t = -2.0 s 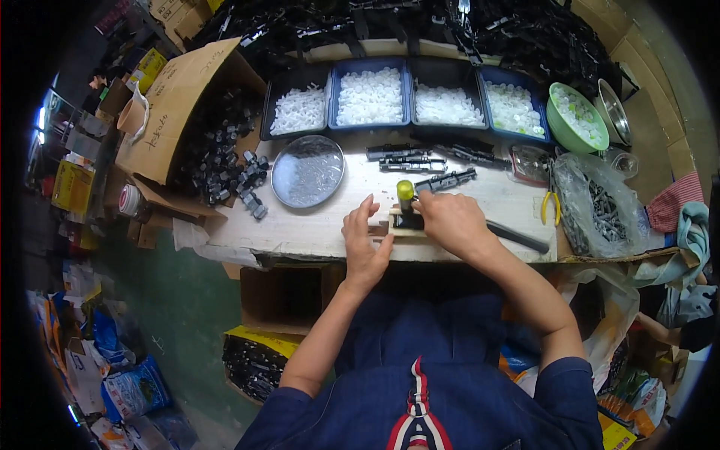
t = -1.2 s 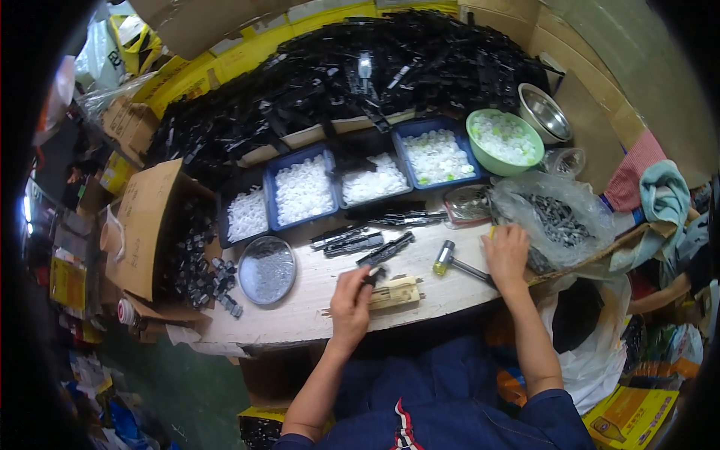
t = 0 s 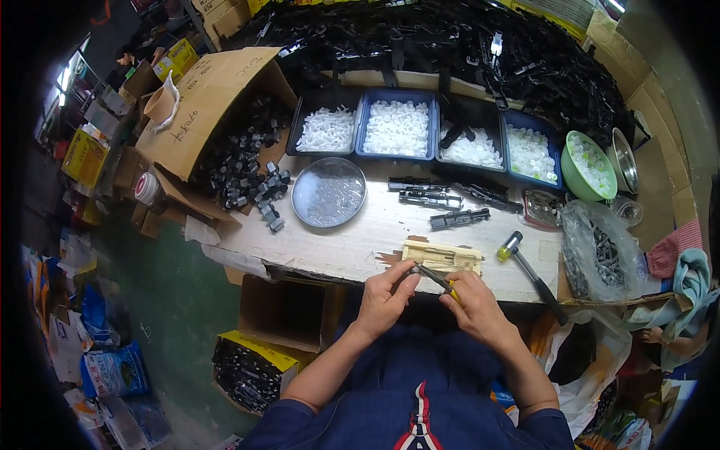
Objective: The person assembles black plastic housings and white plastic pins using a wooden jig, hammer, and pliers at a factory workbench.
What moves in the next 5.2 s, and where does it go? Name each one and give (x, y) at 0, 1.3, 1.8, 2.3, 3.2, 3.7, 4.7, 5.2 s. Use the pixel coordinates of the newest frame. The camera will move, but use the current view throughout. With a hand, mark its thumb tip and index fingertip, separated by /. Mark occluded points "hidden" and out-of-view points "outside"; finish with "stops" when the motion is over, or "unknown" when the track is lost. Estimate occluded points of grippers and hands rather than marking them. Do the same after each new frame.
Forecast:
yellow-handled pliers: (442, 282) (554, 238) (558, 246) stops
open black plastic housing: (460, 219) (460, 219) (460, 218) (443, 243) (434, 257) (449, 258) stops
small grey plastic end piece: hidden (280, 226) (273, 219) (323, 243) (416, 255) (421, 252) stops
left hand: (415, 279)/(416, 263) (294, 274)/(284, 267) (285, 227)/(278, 222) (332, 248)/(326, 238) (410, 251)/(408, 246) (411, 234)/(408, 226) (400, 135)/(397, 133) (394, 117)/(393, 116)
right hand: (442, 301)/(449, 290) (544, 248)/(551, 248) (491, 229)/(485, 222) (456, 251)/(448, 248) (439, 257)/(440, 249) (532, 232)/(536, 223) (529, 216)/(529, 214) (619, 215)/(619, 212)

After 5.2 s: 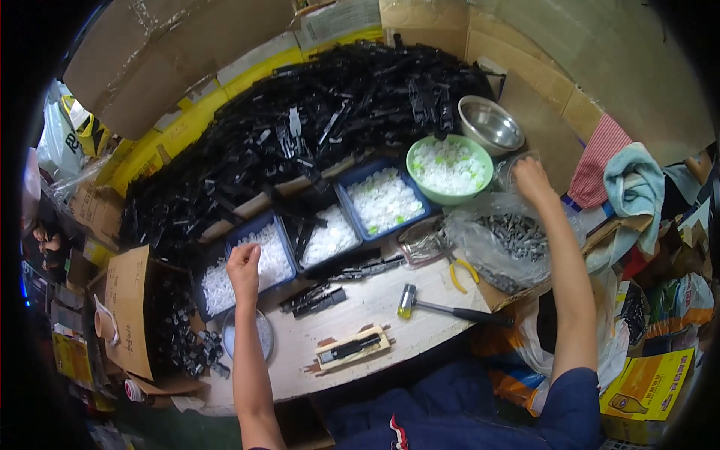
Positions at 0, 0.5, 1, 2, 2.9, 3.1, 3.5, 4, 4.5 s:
small white plastic gear: (254, 246) (267, 284) (277, 288) (241, 324) (315, 354) (315, 355) (319, 357) (327, 362) (338, 355)
bunch of small metal pins: hidden (509, 180) (501, 172) (531, 170) (433, 220) (431, 223) (418, 232) (419, 249) hidden
left hand: (257, 250)/(256, 248) (263, 285)/(267, 281) (273, 288)/(276, 285) (232, 328)/(237, 322) (311, 357)/(316, 354) (311, 357)/(316, 354) (315, 361)/(319, 357) (321, 365)/(326, 358) (335, 358)/(336, 346)
right hand: (518, 175)/(517, 172) (505, 183)/(506, 175) (500, 176)/(501, 174) (532, 153)/(529, 159) (440, 202)/(432, 214) (437, 204)/(431, 217) (416, 214)/(419, 225) (415, 240)/(415, 236) (432, 237)/(431, 235)

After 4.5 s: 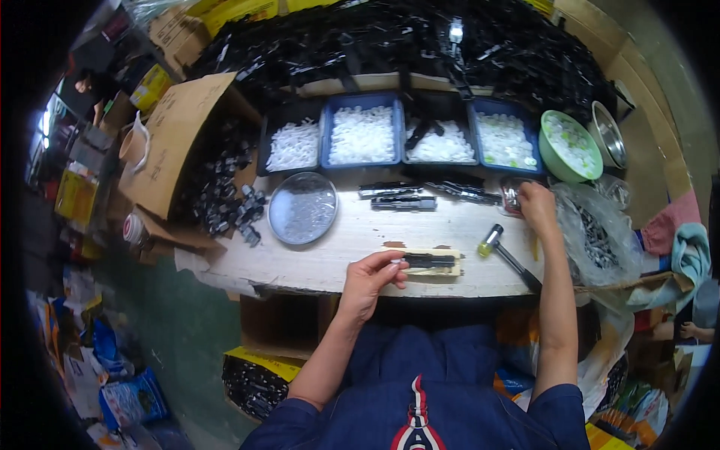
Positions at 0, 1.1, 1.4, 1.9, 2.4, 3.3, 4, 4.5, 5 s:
small white plastic gear: (398, 263) (403, 274) (403, 276) (400, 279) (399, 280) hidden (396, 258) stops
left hand: (396, 265)/(399, 253) (402, 282)/(400, 262) (401, 285)/(398, 263) (399, 286)/(395, 266) (398, 288)/(394, 266) (388, 269)/(387, 260) (388, 258)/(390, 246) (403, 258)/(399, 244) (443, 152)/(438, 147)
right hand: (522, 197)/(520, 195) (417, 268)/(416, 264) (408, 274)/(407, 270) (407, 277)/(409, 274) (403, 276)/(404, 274) (402, 277)/(404, 269) (408, 258)/(409, 255) (419, 255)/(420, 248) (520, 197)/(520, 193)

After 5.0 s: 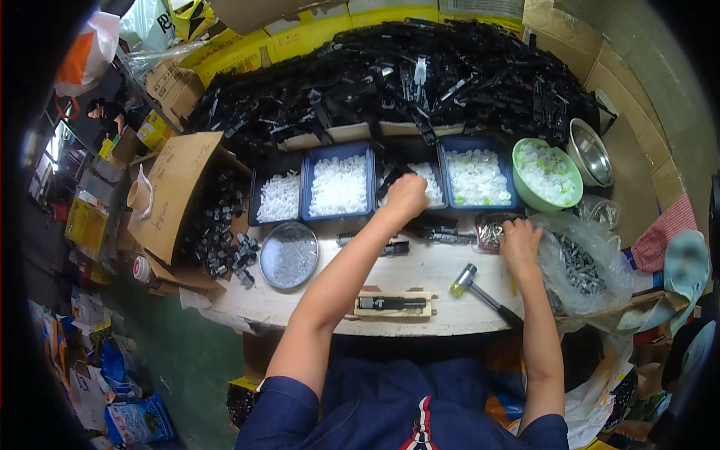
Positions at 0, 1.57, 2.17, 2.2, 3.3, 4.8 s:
white plastic gear with pin: (416, 186) (404, 296) (389, 304) (388, 304) hidden hidden
round white plastic gear: hidden hidden hidden hidden (457, 176) (418, 295)
left hand: (425, 197)/(420, 192) (396, 300)/(400, 297) (387, 314)/(387, 298) (388, 314)/(388, 299) (465, 193)/(464, 189) (413, 299)/(420, 292)
right hand: (505, 235)/(505, 230) (414, 302)/(408, 298) (401, 311)/(400, 307) (402, 310)/(400, 307) (499, 240)/(498, 240) (434, 292)/(433, 289)

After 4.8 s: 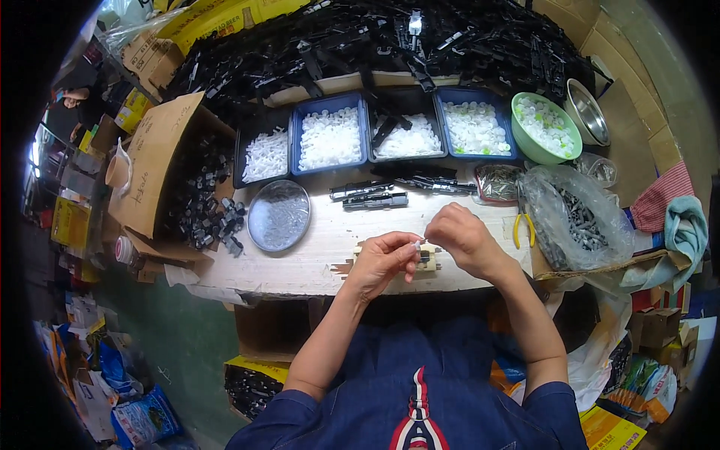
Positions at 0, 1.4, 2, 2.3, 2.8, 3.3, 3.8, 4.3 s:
round white plastic gear: (417, 244) (391, 260) stops
slim grey plastic strip: hidden hidden hidden hidden hidden (564, 201) (568, 203) (581, 197)
left hand: (413, 247)/(419, 241) (375, 257)/(376, 248) (390, 261)/(389, 257) (391, 258)/(390, 254) (400, 256)/(399, 250) (385, 241)/(383, 232) (269, 165)/(272, 161) (250, 160)/(250, 160)
right hand: (436, 239)/(435, 235) (412, 258)/(412, 256) (403, 254)/(405, 252) (415, 245)/(415, 241) (563, 213)/(564, 209) (563, 215)/(563, 204) (570, 222)/(568, 212) (577, 199)/(576, 197)

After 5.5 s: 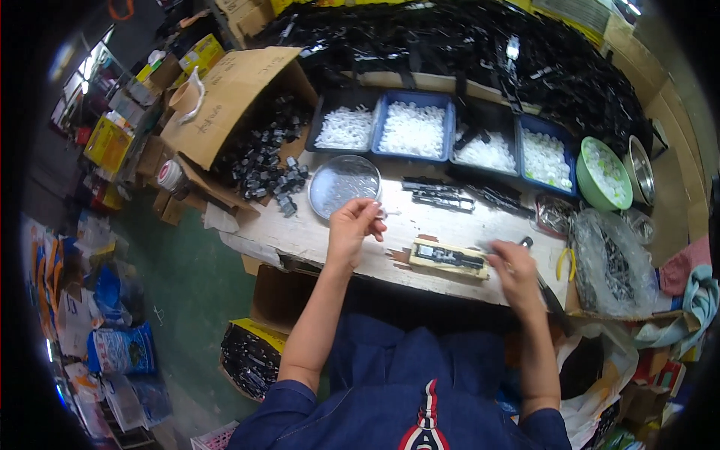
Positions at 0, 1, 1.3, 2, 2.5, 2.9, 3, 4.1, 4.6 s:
small white plastic pin: (381, 214) (434, 242) (445, 256) (451, 258) (453, 258) (452, 258) (454, 256) hidden hidden
slim grey plastic strip: (486, 247) (479, 254) (479, 263) (468, 262) (470, 262) (468, 263) (469, 261) (465, 264) (465, 264)
black plastic housing cover: hidden hidden hidden hidden hidden (483, 134) (483, 134) (485, 125) (491, 114)
left hand: (374, 202)/(378, 204) (434, 244)/(433, 239) (447, 263)/(446, 249) (448, 265)/(449, 255) (449, 266)/(450, 262) (450, 265)/(451, 261) (450, 264)/(451, 260) (410, 252)/(411, 240) (406, 249)/(408, 238)
right hand: (495, 257)/(497, 245) (487, 261)/(485, 258) (490, 267)/(491, 267) (479, 264)/(482, 265) (477, 263)/(485, 266) (477, 263)/(490, 267) (476, 261)/(488, 265) (476, 135)/(481, 128) (492, 130)/(495, 118)

